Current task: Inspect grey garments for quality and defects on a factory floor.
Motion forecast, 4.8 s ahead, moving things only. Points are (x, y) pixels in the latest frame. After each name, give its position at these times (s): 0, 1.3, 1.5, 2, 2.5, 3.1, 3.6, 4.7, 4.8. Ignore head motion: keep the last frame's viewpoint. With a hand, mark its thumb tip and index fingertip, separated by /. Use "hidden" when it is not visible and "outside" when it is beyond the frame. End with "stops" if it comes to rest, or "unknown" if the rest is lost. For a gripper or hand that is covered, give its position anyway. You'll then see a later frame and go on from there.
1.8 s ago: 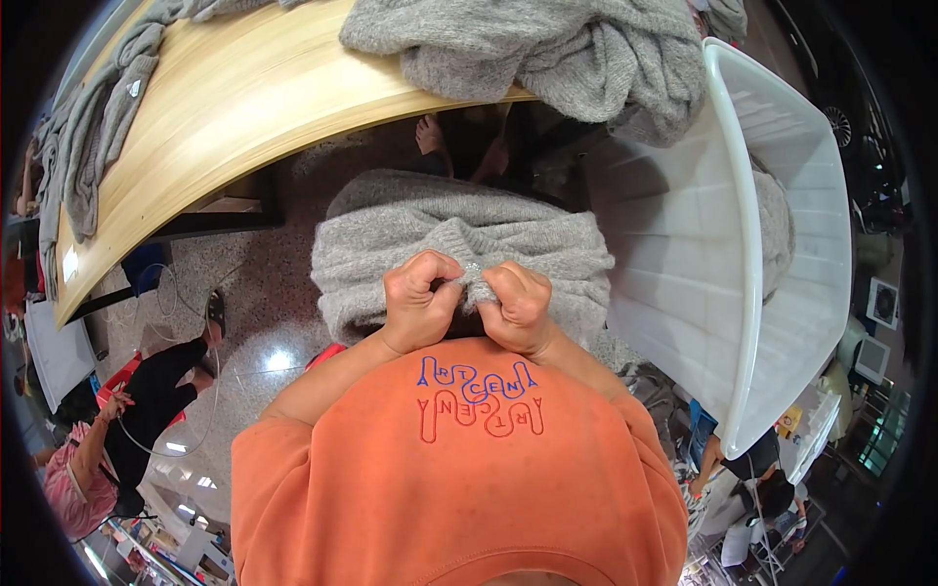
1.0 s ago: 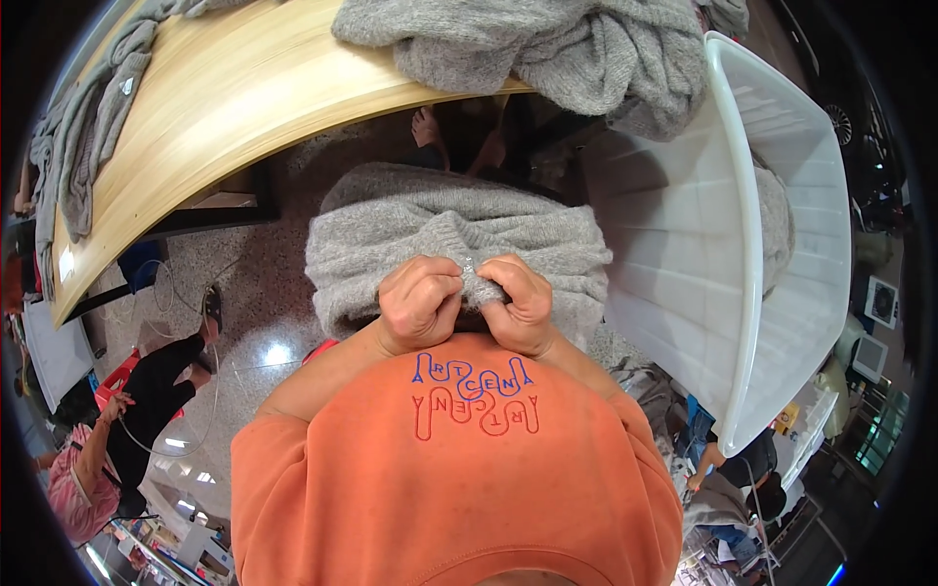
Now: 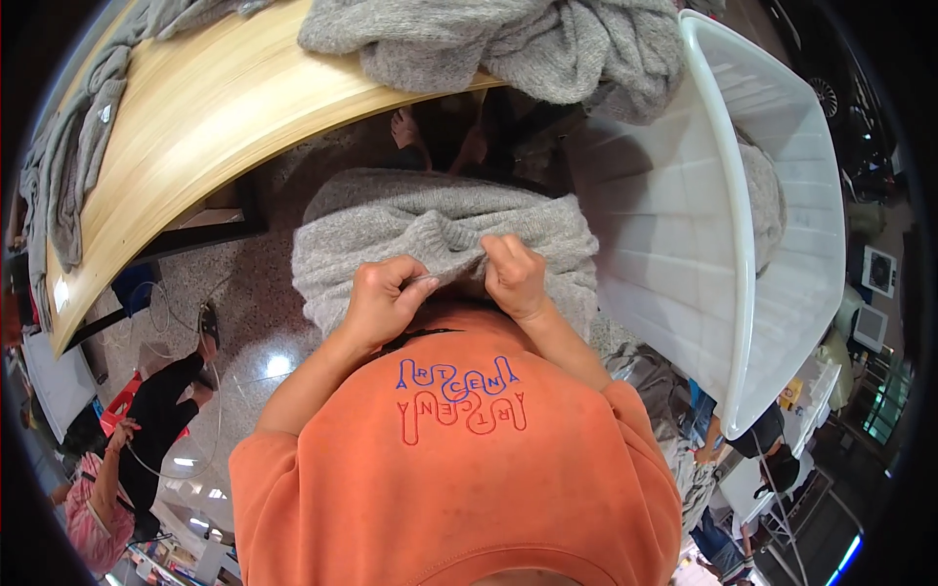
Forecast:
grey knit buttoned cardigan: (446, 246) (520, 243) (473, 242) (462, 242) (469, 245) (457, 264) (463, 269) (455, 268) (453, 268)
left hand: (425, 286)/(420, 281) (385, 234)/(384, 221) (396, 238)/(392, 243) (373, 232)/(375, 231) (351, 230)/(354, 233) (353, 329)/(355, 324) (434, 360)/(431, 353) (457, 362)/(456, 350) (456, 364)/(455, 351)
right hand: (498, 257)/(488, 240) (462, 281)/(465, 265) (502, 278)/(504, 257) (524, 268)/(516, 253) (541, 283)/(539, 271) (509, 304)/(501, 284) (588, 271)/(582, 256) (528, 324)/(518, 297) (522, 297)/(518, 264)

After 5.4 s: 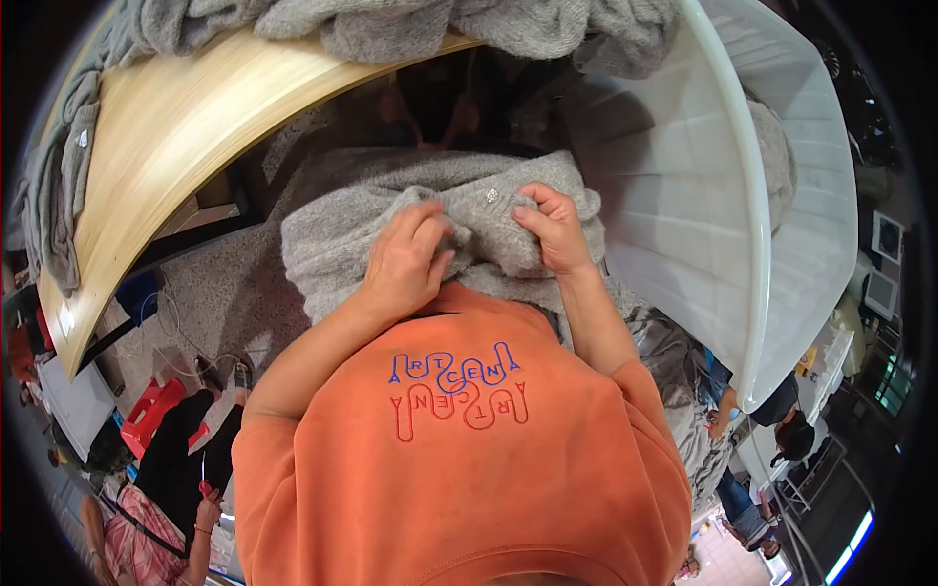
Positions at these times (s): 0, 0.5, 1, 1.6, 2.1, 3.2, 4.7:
left hand: (448, 253)/(448, 233) (453, 250)/(449, 244) (448, 266)/(449, 266) (441, 269)/(442, 268) (434, 259)/(437, 254) (445, 282)/(437, 276) (404, 222)/(395, 225)
right hand: (513, 215)/(508, 204) (548, 195)/(547, 185) (470, 279)/(453, 250) (457, 272)/(451, 261) (451, 265)/(448, 255) (448, 294)/(449, 275) (477, 253)/(478, 234)

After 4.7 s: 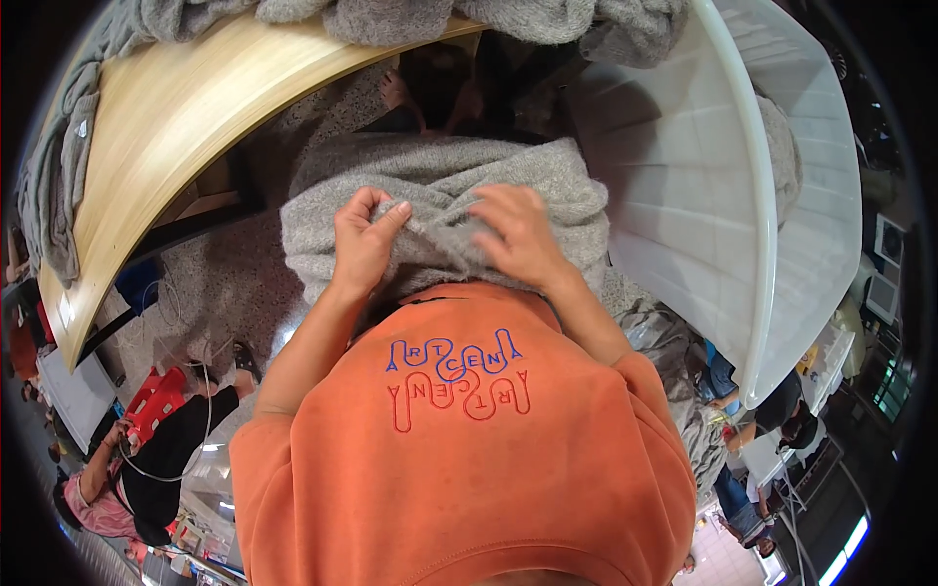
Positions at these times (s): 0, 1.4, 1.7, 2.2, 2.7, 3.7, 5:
left hand: (406, 207)/(396, 209) (445, 252)/(442, 252) (448, 256)/(445, 255) (437, 253)/(436, 246) (441, 255)/(436, 252) (429, 260)/(434, 252) (432, 280)/(439, 268)
right hand: (480, 239)/(481, 221) (458, 260)/(444, 257) (459, 255)/(448, 253) (460, 257)/(453, 248) (459, 257)/(456, 254) (454, 255)/(453, 246) (451, 279)/(453, 260)

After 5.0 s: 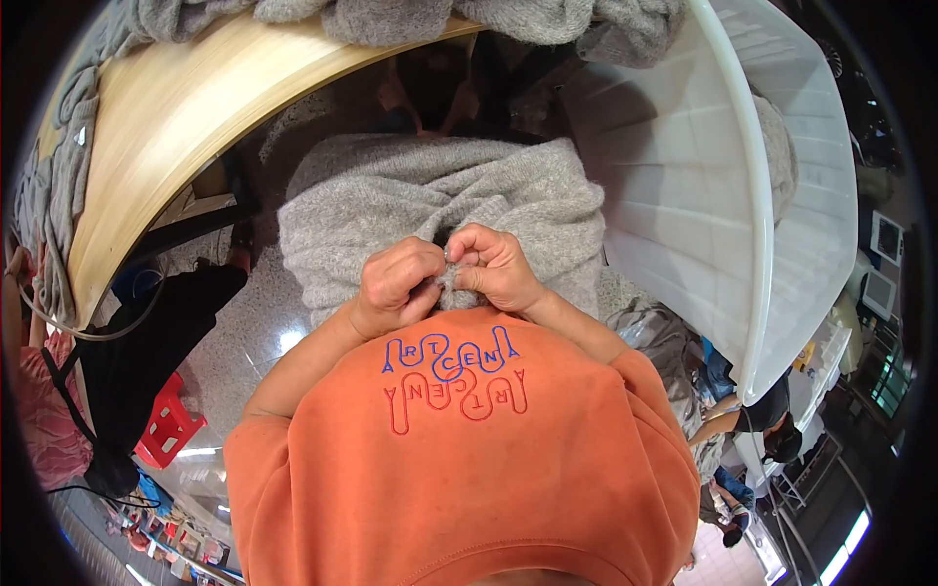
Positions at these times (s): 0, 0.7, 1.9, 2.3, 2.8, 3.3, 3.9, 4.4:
left hand: (430, 280)/(438, 268) (431, 276)/(439, 271) (440, 261)/(435, 253) (429, 256)/(428, 261) (433, 265)/(437, 275) (433, 270)/(435, 274) (429, 269)/(430, 259) (427, 257)/(434, 258)
right hand: (449, 280)/(452, 260) (452, 278)/(454, 258) (451, 266)/(448, 258) (448, 261)/(448, 260) (445, 272)/(449, 263) (442, 276)/(446, 268) (450, 256)/(448, 249) (447, 253)/(448, 251)

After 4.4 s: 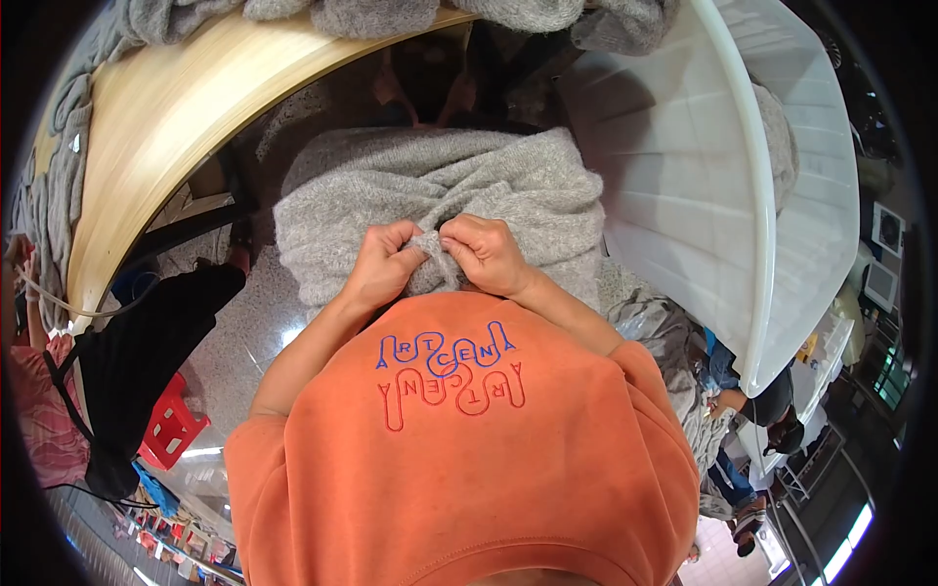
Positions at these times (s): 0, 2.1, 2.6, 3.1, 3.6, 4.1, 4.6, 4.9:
right hand: (443, 245)/(444, 243) (442, 234)/(442, 236) (442, 242)/(444, 235) (444, 260)/(444, 246) (441, 253)/(438, 244) (440, 259)/(441, 257) (446, 263)/(440, 254) (444, 272)/(443, 257)

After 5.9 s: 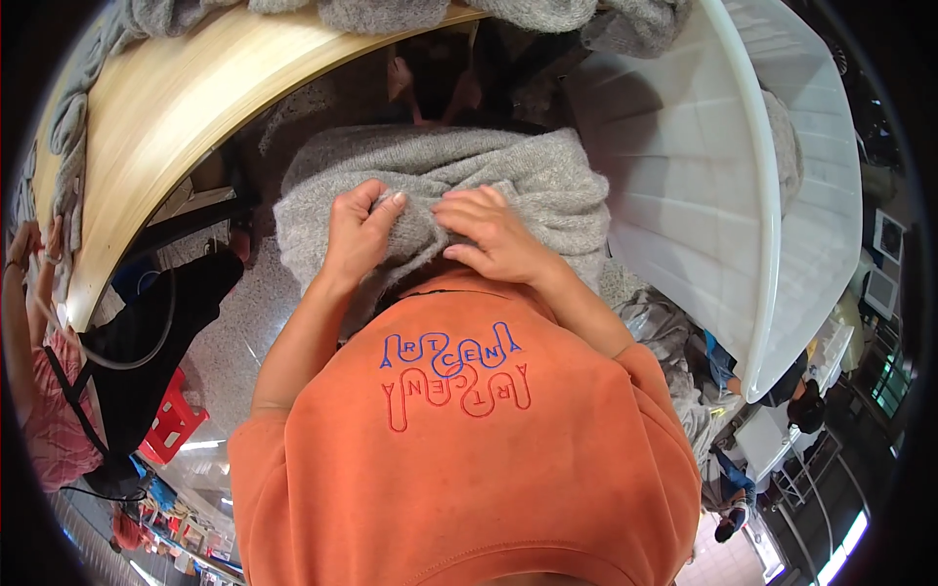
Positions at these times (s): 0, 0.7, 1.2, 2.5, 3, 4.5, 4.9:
left hand: (401, 198)/(394, 214) (438, 251)/(444, 248) (429, 266)/(432, 260) (434, 252)/(434, 256) (431, 248)/(432, 254) (424, 251)/(429, 239) (439, 263)/(442, 251)
right hand: (455, 243)/(453, 227) (459, 250)/(460, 250) (452, 255)/(450, 257) (452, 247)/(444, 246) (447, 262)/(442, 257) (441, 252)/(437, 247) (443, 262)/(440, 259)

